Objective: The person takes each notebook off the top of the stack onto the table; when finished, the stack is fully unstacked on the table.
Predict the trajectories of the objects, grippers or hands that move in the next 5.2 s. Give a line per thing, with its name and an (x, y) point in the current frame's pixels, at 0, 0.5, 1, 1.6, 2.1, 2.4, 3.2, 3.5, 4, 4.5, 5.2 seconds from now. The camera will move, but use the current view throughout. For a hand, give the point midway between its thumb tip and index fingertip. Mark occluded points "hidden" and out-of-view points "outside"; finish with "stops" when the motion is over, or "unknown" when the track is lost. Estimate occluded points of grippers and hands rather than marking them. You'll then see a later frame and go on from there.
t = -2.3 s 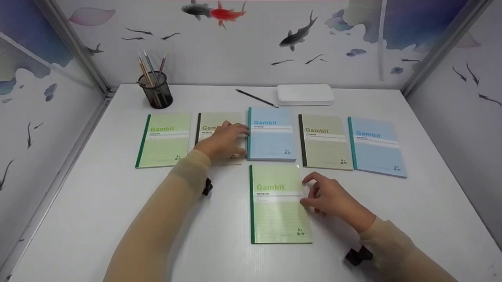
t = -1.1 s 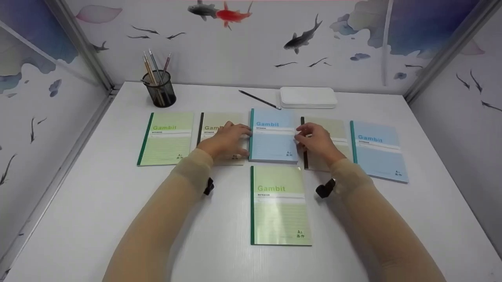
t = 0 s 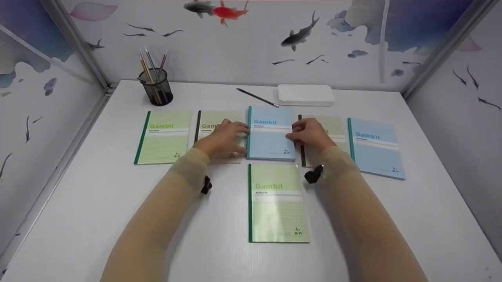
light blue Gambit notebook: (271, 133) (272, 133) (272, 132) (277, 133) (285, 135) (292, 141) (317, 172) (330, 186) (342, 201) (339, 205) (337, 207)
right hand: (293, 133) (293, 133) (296, 130) (301, 128) (310, 133) (316, 139) (339, 166) (352, 178) (366, 191) (362, 199) (362, 207)

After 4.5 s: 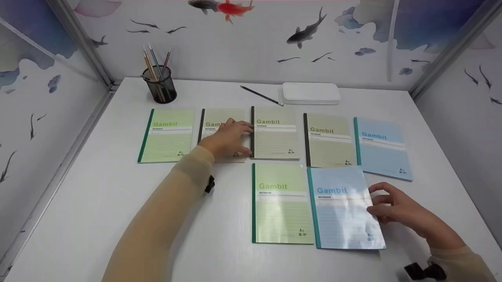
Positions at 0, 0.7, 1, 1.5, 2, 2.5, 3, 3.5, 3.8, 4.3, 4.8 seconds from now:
left hand: (256, 143) (256, 143) (256, 143) (256, 143) (256, 143) (256, 143) (258, 142) (258, 137) (259, 132) (256, 127) (259, 130)
right hand: (368, 200) (367, 209) (368, 208) (336, 173) (310, 152) (302, 138) stops

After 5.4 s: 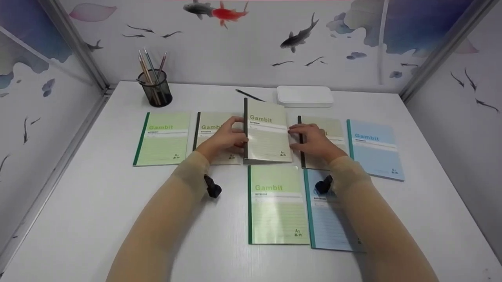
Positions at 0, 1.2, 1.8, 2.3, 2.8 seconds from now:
beige Gambit notebook: (267, 131) (232, 169) (213, 189) (213, 197) (214, 203)
left hand: (251, 130) (214, 169) (195, 190) (194, 200) (194, 207)

